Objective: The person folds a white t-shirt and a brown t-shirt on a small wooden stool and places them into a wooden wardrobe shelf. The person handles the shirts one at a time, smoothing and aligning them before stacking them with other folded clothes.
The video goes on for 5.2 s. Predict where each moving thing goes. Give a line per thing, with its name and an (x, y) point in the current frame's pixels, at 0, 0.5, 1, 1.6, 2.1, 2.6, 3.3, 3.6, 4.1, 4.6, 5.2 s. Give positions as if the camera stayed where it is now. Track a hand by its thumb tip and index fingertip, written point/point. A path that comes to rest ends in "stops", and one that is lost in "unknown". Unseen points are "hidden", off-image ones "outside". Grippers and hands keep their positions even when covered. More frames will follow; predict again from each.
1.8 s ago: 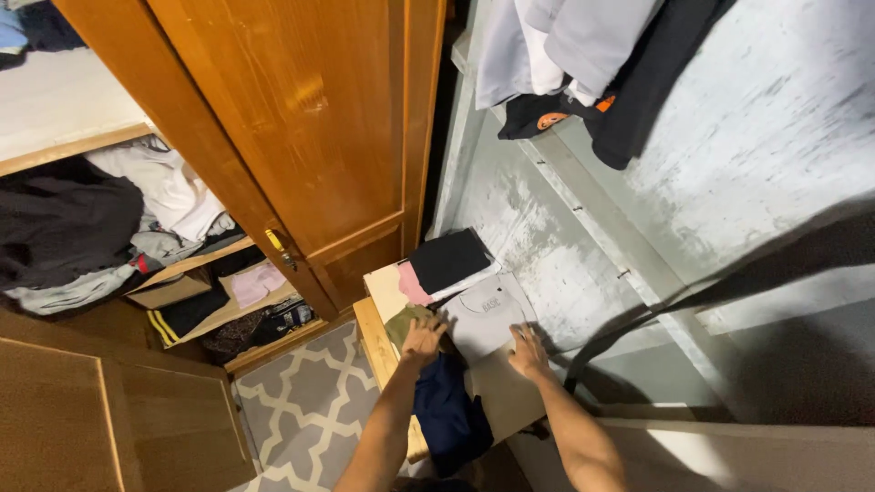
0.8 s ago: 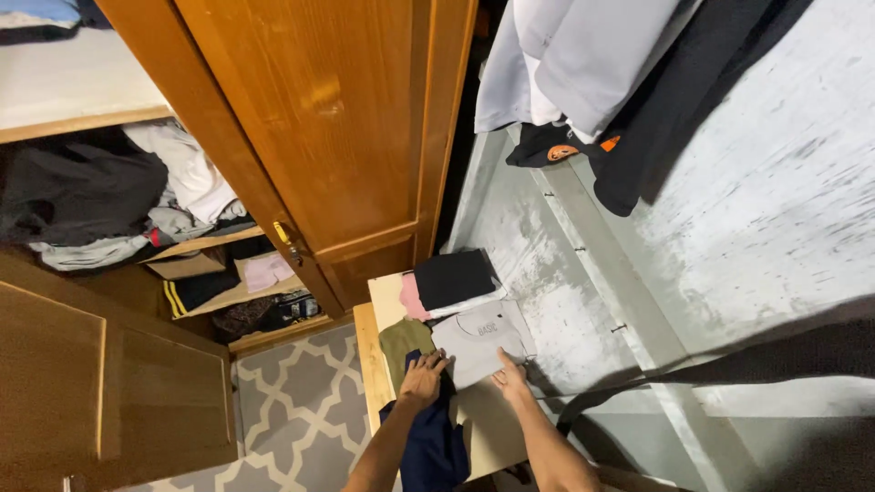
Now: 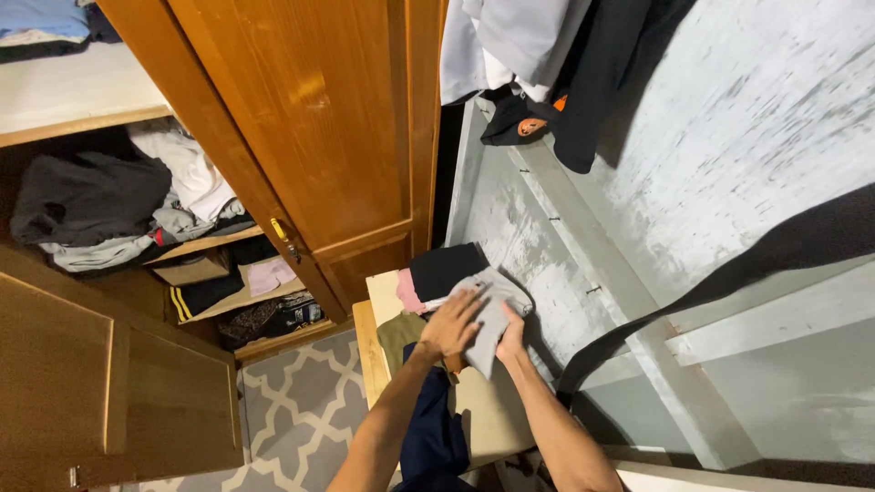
folded white t-shirt: (491, 314) (491, 312) (480, 304) (469, 315) (462, 323) (472, 332) (464, 346) (460, 351) (456, 359) (462, 350) (466, 341)
left hand: (486, 323)/(488, 299) (470, 321)/(462, 290) (432, 304)/(424, 289) (447, 311)/(444, 289) (438, 310)/(431, 285) (467, 320)/(465, 291) (455, 334)/(451, 305) (453, 337)/(447, 309) (450, 345)/(445, 316) (431, 340)/(422, 316) (435, 343)/(422, 318)
right hand: (493, 291)/(486, 299) (506, 291)/(497, 295) (503, 290)/(500, 294) (479, 298)/(473, 303) (479, 295)/(462, 308) (483, 299)/(466, 313) (475, 315)/(458, 325) (471, 319)/(452, 329) (462, 323)/(444, 339) (486, 321)/(465, 330) (494, 317)/(475, 323)

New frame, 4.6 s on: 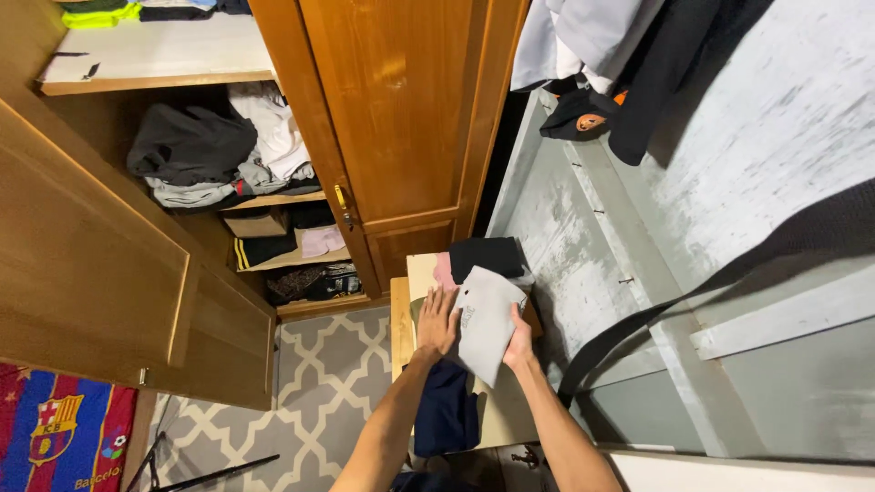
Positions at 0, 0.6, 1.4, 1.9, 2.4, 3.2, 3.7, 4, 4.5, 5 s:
folded white t-shirt: (487, 321) (492, 315) (501, 286) (508, 282) (463, 289) (465, 286) (460, 292) (473, 286) (487, 282) (490, 272)
left hand: (459, 310)/(453, 288) (462, 313)/(453, 290) (471, 362)/(472, 325) (467, 355)/(466, 324) (437, 276)/(462, 300) (444, 273)/(450, 278) (421, 302)/(410, 288) (436, 288)/(434, 271) (445, 283)/(434, 265) (454, 275)/(446, 254)
right hand: (513, 297)/(492, 304) (521, 296)/(502, 301) (535, 273)/(515, 275) (538, 262)/(520, 269) (487, 312)/(481, 297) (517, 298)/(475, 315) (487, 274)/(476, 276) (495, 272)/(484, 269) (507, 272)/(497, 269) (513, 260)/(504, 256)

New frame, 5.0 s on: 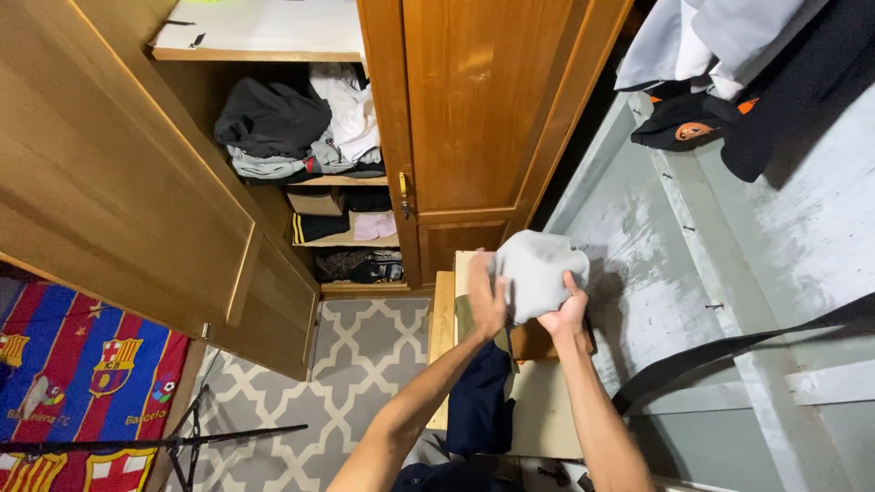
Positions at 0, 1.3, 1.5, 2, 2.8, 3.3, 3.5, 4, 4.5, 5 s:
folded white t-shirt: (537, 273) (507, 297) (495, 300) (459, 328) (460, 317) (481, 319) (483, 319) (503, 315) (504, 309) (503, 303)
left hand: (502, 271)/(495, 249) (491, 303)/(490, 287) (487, 299)/(484, 279) (461, 323)/(462, 303) (459, 313)/(455, 297) (435, 296)/(424, 289) (471, 331)/(479, 295) (460, 301)/(456, 276) (455, 298)/(447, 273) (453, 285)/(441, 268)
right hand: (564, 265)/(554, 259) (510, 249)/(523, 261) (525, 260)/(539, 237) (506, 298)/(510, 272) (480, 298)/(488, 295) (486, 306)/(484, 279) (487, 304)/(482, 278) (509, 302)/(505, 273) (509, 297)/(507, 266) (509, 290)/(509, 254)

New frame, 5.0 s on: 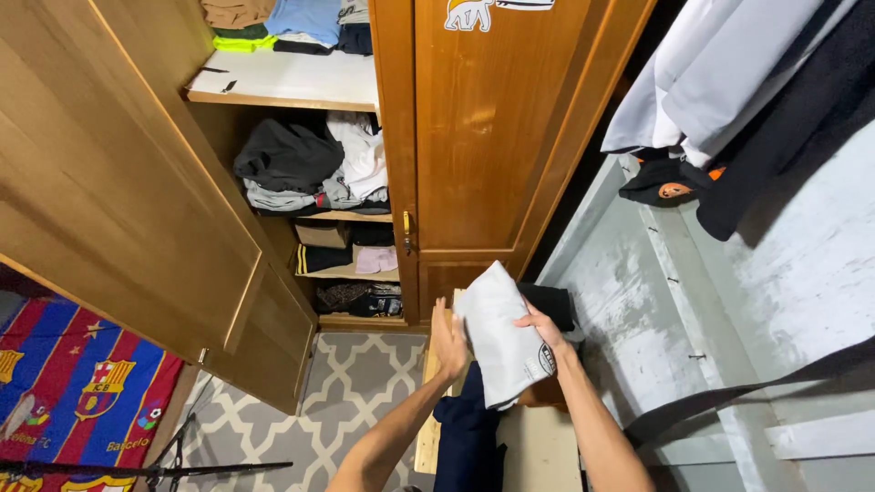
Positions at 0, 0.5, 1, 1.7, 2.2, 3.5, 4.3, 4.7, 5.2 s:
folded white t-shirt: (502, 335) (503, 330) (520, 304) (500, 319) (473, 311) (481, 348) (481, 362) (471, 362) (475, 354)
left hand: (454, 315)/(443, 298) (443, 308)/(439, 303) (478, 340)/(478, 323) (482, 290)/(497, 300) (454, 292)/(479, 300) (448, 342)/(439, 305) (466, 354)/(465, 344) (477, 344)/(485, 329) (480, 337)/(485, 327)
right hand: (508, 322)/(509, 288) (511, 313)/(519, 283) (537, 285)/(543, 266) (511, 303)/(522, 278) (495, 361)/(504, 328) (491, 342)/(494, 331) (491, 326)/(489, 317) (492, 313)/(493, 295) (497, 323)/(493, 316)

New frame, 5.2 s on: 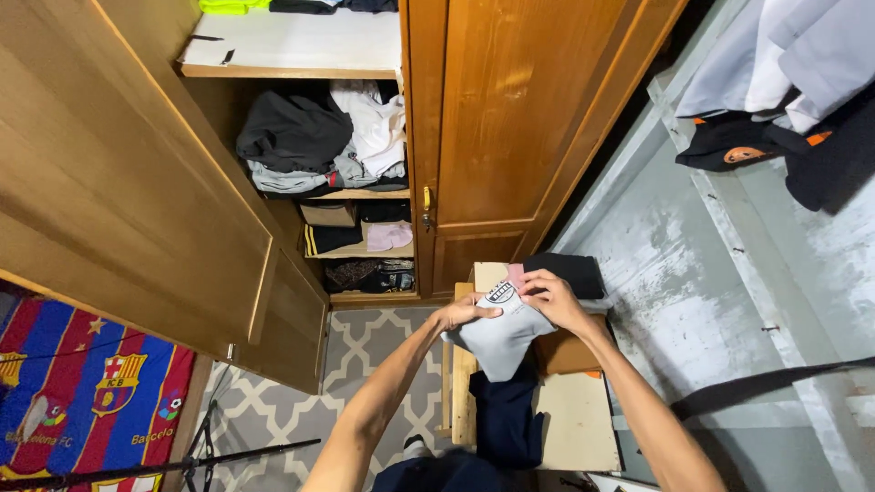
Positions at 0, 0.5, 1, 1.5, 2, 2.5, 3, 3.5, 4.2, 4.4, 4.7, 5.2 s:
folded white t-shirt: (500, 332) (499, 338) (493, 336) (475, 340) (460, 327) (463, 327) (452, 329) (418, 308) (373, 244) (364, 204) (355, 128) (338, 2)
left hand: (504, 314)/(507, 304) (507, 317)/(509, 311) (498, 316)/(498, 313) (480, 320)/(479, 318) (461, 312)/(458, 310) (445, 335)/(437, 326) (405, 343)/(403, 335) (375, 304)/(376, 297) (366, 202)/(369, 206) (359, 175)/(360, 160) (347, 90)/(351, 77) outside
right hand: (521, 300)/(518, 293) (520, 309)/(516, 301) (522, 291)/(522, 291) (496, 303)/(488, 286) (470, 322)/(475, 309) (462, 316)/(465, 304) (464, 331)/(468, 320) (426, 320)/(432, 303) (371, 291)/(374, 275) (374, 254)/(374, 247) (362, 187)/(360, 176) (356, 71)/(352, 50)

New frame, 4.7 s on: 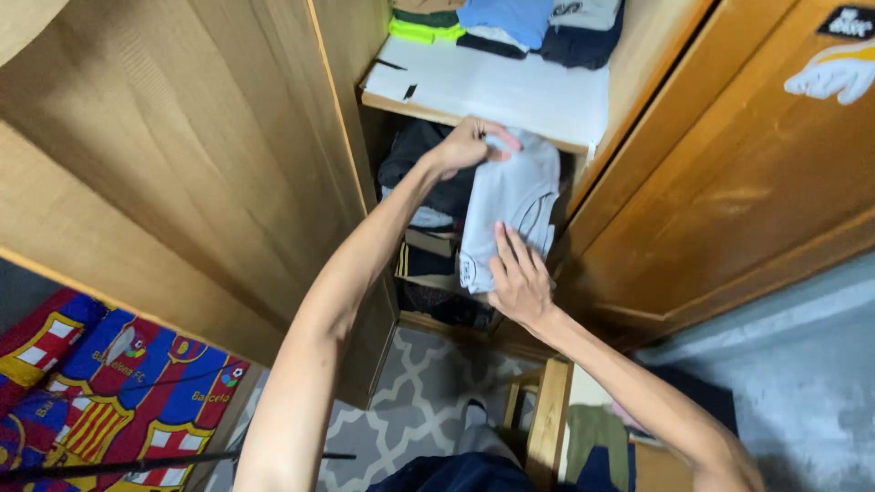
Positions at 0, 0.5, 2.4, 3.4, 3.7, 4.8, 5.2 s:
folded white t-shirt: (509, 205) (534, 42) (500, 8) (499, 30) (504, 22) (506, 6) (506, 6)
left hand: (511, 156)/(521, 142) outside outside outside/(515, 8) (512, 1)/(508, 2) (475, 16)/outside (476, 15)/outside
right hand: (498, 278)/(499, 265) (524, 132)/(530, 109) (507, 27)/(511, 1) (514, 31)/(527, 23) (517, 29)/(529, 22) outside outside

